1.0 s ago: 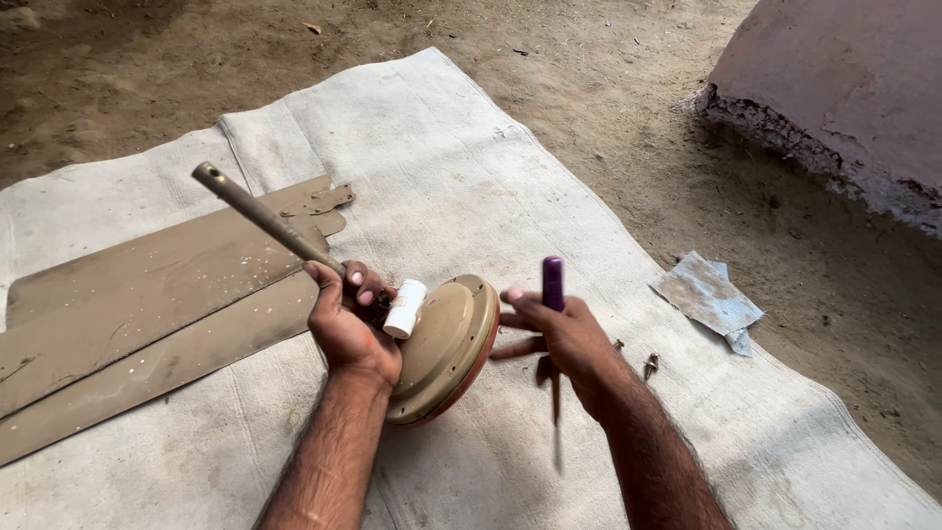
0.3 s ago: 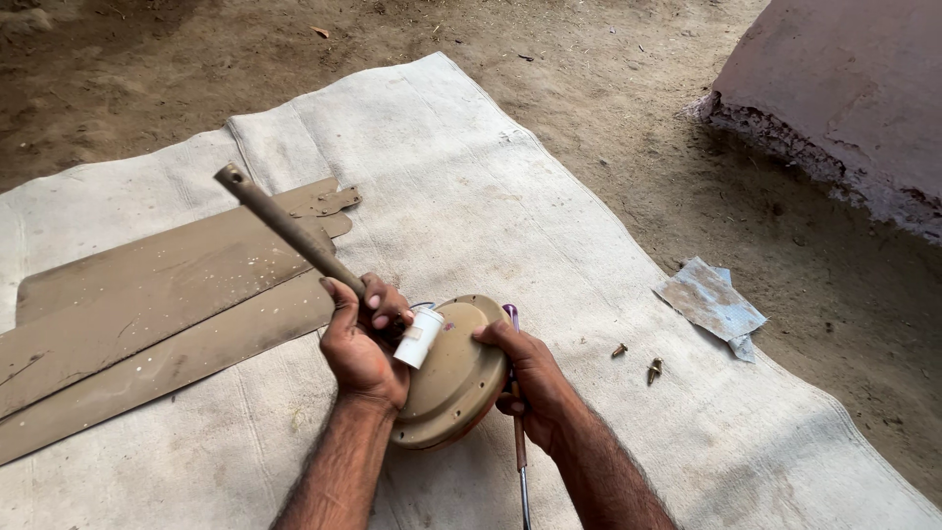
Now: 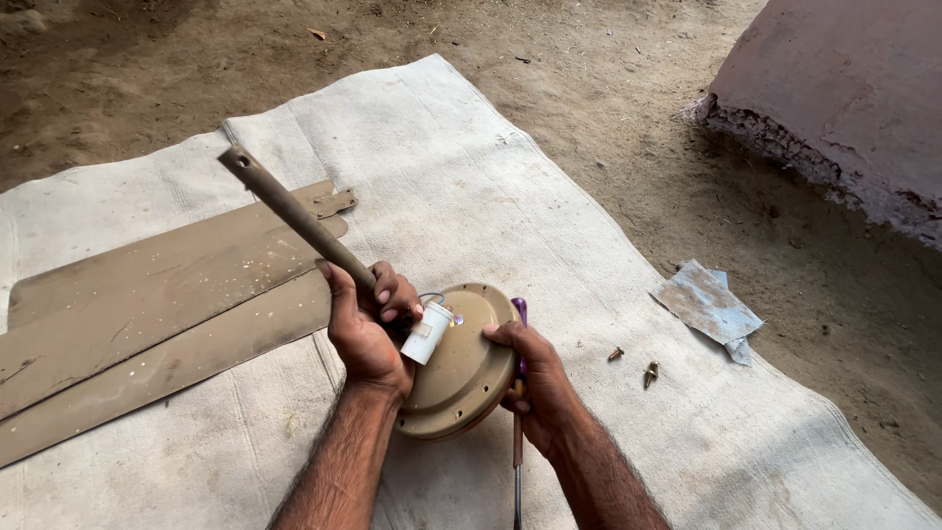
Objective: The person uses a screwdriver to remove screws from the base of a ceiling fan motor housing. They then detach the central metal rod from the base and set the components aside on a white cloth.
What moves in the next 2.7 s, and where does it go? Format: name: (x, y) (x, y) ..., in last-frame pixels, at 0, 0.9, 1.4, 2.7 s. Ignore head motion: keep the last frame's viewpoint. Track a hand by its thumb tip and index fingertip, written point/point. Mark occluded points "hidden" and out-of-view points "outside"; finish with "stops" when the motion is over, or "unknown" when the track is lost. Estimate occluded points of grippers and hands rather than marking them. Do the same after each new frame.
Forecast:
tan ceiling fan motor with metal rod: (445, 358) (469, 344) (488, 348) (501, 354)
purple-handled screwdriver: (518, 412) (542, 399) (574, 397) (576, 371)
left hand: (317, 261)/(378, 301) (331, 282)/(413, 303) (392, 287)/(455, 315) (502, 332)/(504, 320)
right hand: (494, 330)/(488, 341) (531, 309)/(525, 325) (547, 316)/(546, 334) (552, 314)/(567, 309)

